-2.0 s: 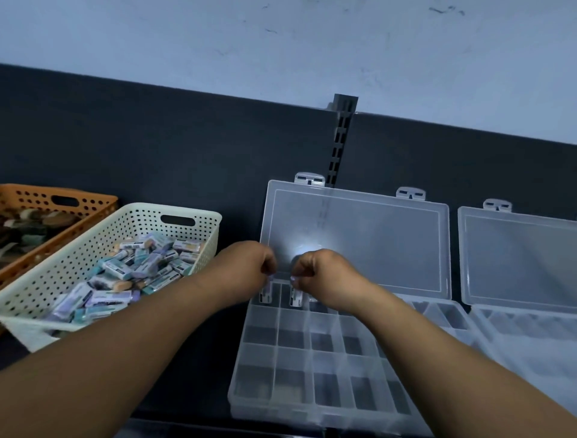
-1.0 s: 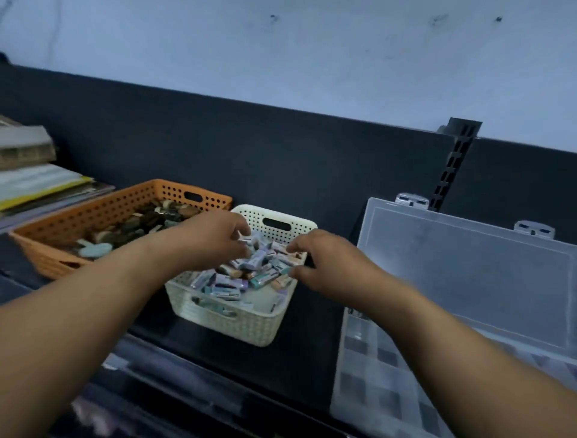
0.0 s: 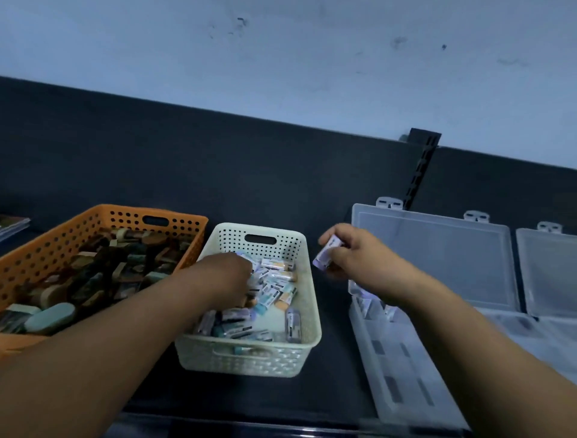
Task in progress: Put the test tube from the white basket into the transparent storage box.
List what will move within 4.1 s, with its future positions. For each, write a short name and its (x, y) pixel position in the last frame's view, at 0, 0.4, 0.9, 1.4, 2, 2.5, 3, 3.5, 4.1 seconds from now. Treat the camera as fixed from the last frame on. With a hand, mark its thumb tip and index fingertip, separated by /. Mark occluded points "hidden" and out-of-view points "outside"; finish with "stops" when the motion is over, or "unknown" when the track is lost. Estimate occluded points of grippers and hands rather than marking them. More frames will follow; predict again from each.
teal-capped tube: hidden (345, 258) (430, 283) (421, 302) (412, 310) stops
purple-capped tube: (327, 253) (431, 259) (471, 292) (445, 310) (437, 313) stops
left hand: (243, 280)/(242, 283) (344, 249)/(343, 242) (423, 270)/(431, 270) (420, 290)/(424, 286) (411, 299)/(416, 292) (400, 274)/(395, 253) (252, 278)/(241, 255) (229, 289)/(224, 273) (232, 287)/(231, 267)
right hand: (330, 254)/(321, 250) (431, 266)/(429, 244) (476, 291)/(477, 286) (449, 301)/(454, 303) (444, 308)/(438, 306) (426, 277)/(421, 270) (291, 286)/(278, 263) (225, 321)/(224, 283) (248, 280)/(247, 275)

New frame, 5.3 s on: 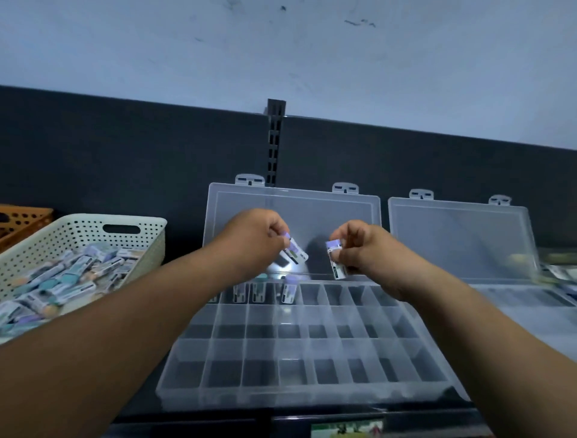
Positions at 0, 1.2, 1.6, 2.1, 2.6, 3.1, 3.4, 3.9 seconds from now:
purple-capped tube: (294, 249) (311, 289) stops
purple-capped tube: (336, 259) (338, 291) stops
teal-capped tube: hidden hidden hidden hidden hidden hidden (70, 274) (228, 237)
teal-capped tube: hidden hidden hidden hidden hidden (42, 276) (68, 239) (239, 204)
left hand: (286, 236)/(287, 241) (312, 279)/(313, 273) (262, 249)/(261, 228) (35, 271)/(34, 247) outside outside/(7, 270) (31, 269)/(45, 257) (154, 230)/(162, 221)
right hand: (331, 256)/(330, 248) (339, 285)/(338, 285) (284, 256)/(280, 244) (67, 285)/(66, 259) (39, 327)/(27, 308) (44, 301)/(33, 289) (66, 271)/(47, 261) (225, 228)/(209, 215)

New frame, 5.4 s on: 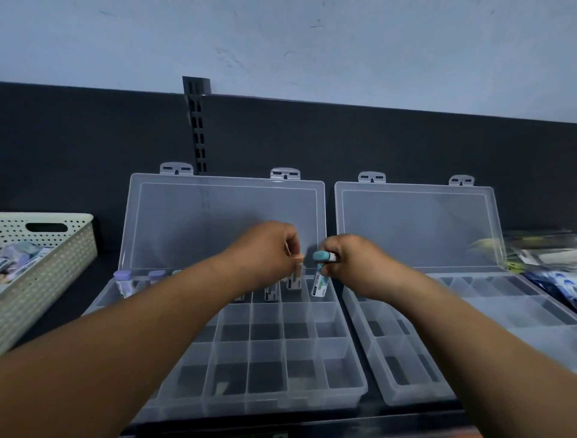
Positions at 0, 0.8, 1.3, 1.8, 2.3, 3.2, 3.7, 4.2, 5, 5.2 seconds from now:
orange-capped tube: (295, 272) (290, 284) stops
teal-capped tube: (325, 256) (319, 268) (309, 229) (184, 229) (79, 297) (99, 321) stops
left hand: (302, 259)/(299, 258) (301, 268)/(293, 264) (291, 255)/(291, 240) (192, 252)/(190, 252) (44, 275)/(50, 246) outside/(3, 257) outside outside outside outside
right hand: (321, 269)/(323, 271) (316, 275)/(315, 278) (293, 237)/(301, 251) (184, 213)/(182, 215) (78, 282)/(86, 289) (45, 273)/(58, 261) outside outside outside outside

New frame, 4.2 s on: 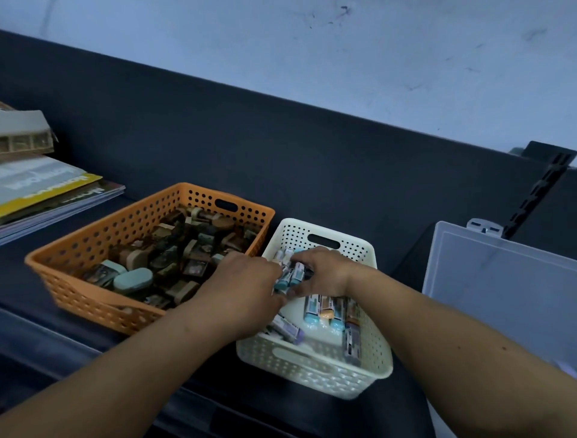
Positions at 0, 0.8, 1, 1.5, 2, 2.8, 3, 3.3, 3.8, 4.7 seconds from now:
teal-capped tube: hidden hidden hidden (452, 301) (537, 335) (533, 359) (515, 370) (492, 386) (492, 398) (491, 391)
teal-capped tube: hidden (329, 258) (348, 267) (473, 299) (576, 372) (561, 383) (548, 399) (526, 403) stops
purple-capped tube: hidden (343, 253) (367, 264) (500, 302) outside outside (569, 368) (538, 369) outside (573, 408)
left hand: (295, 285)/(284, 272) (330, 256)/(317, 237) (354, 266)/(341, 251) (446, 294)/(453, 284) (520, 319)/(531, 311) (543, 359)/(548, 353) (531, 362)/(533, 363) (506, 372)/(502, 364) (511, 371)/(506, 338) (508, 353)/(487, 321)
right hand: (286, 294)/(289, 258) (321, 290)/(314, 248) (347, 306)/(337, 256) (483, 326)/(466, 280) (571, 362)/outside (568, 379)/outside (560, 380)/(552, 379) (535, 391)/(536, 395) outside/(559, 312) outside

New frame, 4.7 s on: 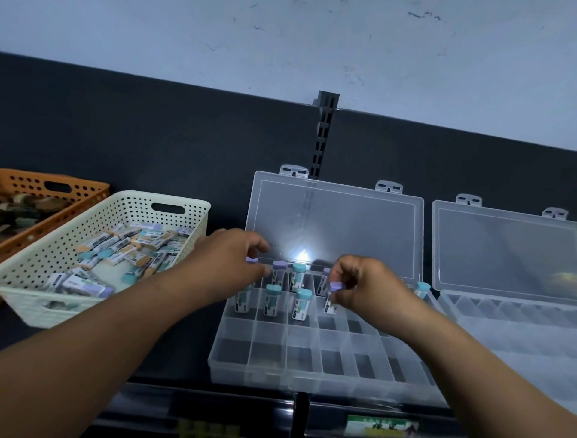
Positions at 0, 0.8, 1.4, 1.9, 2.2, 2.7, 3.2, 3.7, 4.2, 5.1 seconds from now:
purple-capped tube: hidden hidden hidden (100, 273) (94, 240) (208, 224) (366, 280) (364, 308) (361, 320) (361, 320)
teal-capped tube: hidden hidden hidden hidden (122, 223) (250, 210) (400, 286) (420, 305) (432, 287) (426, 301)
orange-capped tube: hidden hidden hidden hidden hidden (279, 195) (418, 268) (434, 288) (458, 278) (475, 290)
left hand: (273, 265)/(270, 244) (182, 250)/(184, 218) (105, 289)/(114, 274) (116, 275)/(108, 276) (123, 258)/(106, 242) (222, 206)/(232, 217) (362, 264)/(360, 271) (358, 287)/(360, 290) (418, 298)/(415, 280) (410, 288)/(419, 285)
right hand: (332, 295)/(333, 291) (227, 252)/(224, 231) (125, 276)/(117, 244) (127, 264)/(123, 257) (141, 215)/(131, 218) (279, 202)/(267, 207) (402, 276)/(391, 275) (414, 297)/(400, 290) (426, 279)/(414, 272) (448, 285)/(439, 286)

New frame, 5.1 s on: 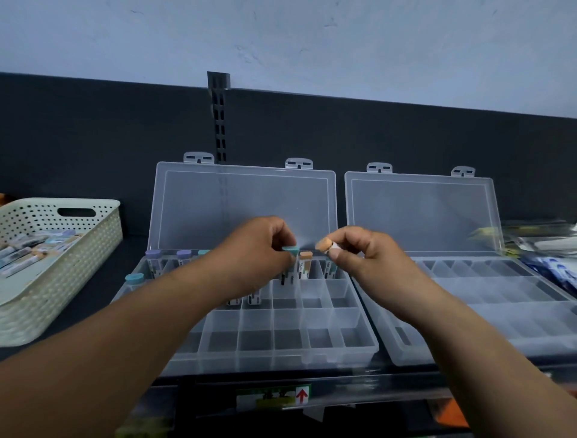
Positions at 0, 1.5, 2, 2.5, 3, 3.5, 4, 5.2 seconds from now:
teal-capped tube: (288, 265) (283, 288) stops
orange-capped tube: (330, 247) (312, 290) (302, 300) hidden hidden hidden hidden hidden
left hand: (293, 256)/(297, 252) (284, 274)/(294, 260) (186, 243)/(187, 211) outside outside outside outside (110, 193)/(119, 206)
right hand: (326, 248)/(316, 250) (312, 279)/(311, 266) (215, 244)/(210, 203) (16, 256)/(23, 209) outside outside outside (157, 233)/(144, 200)

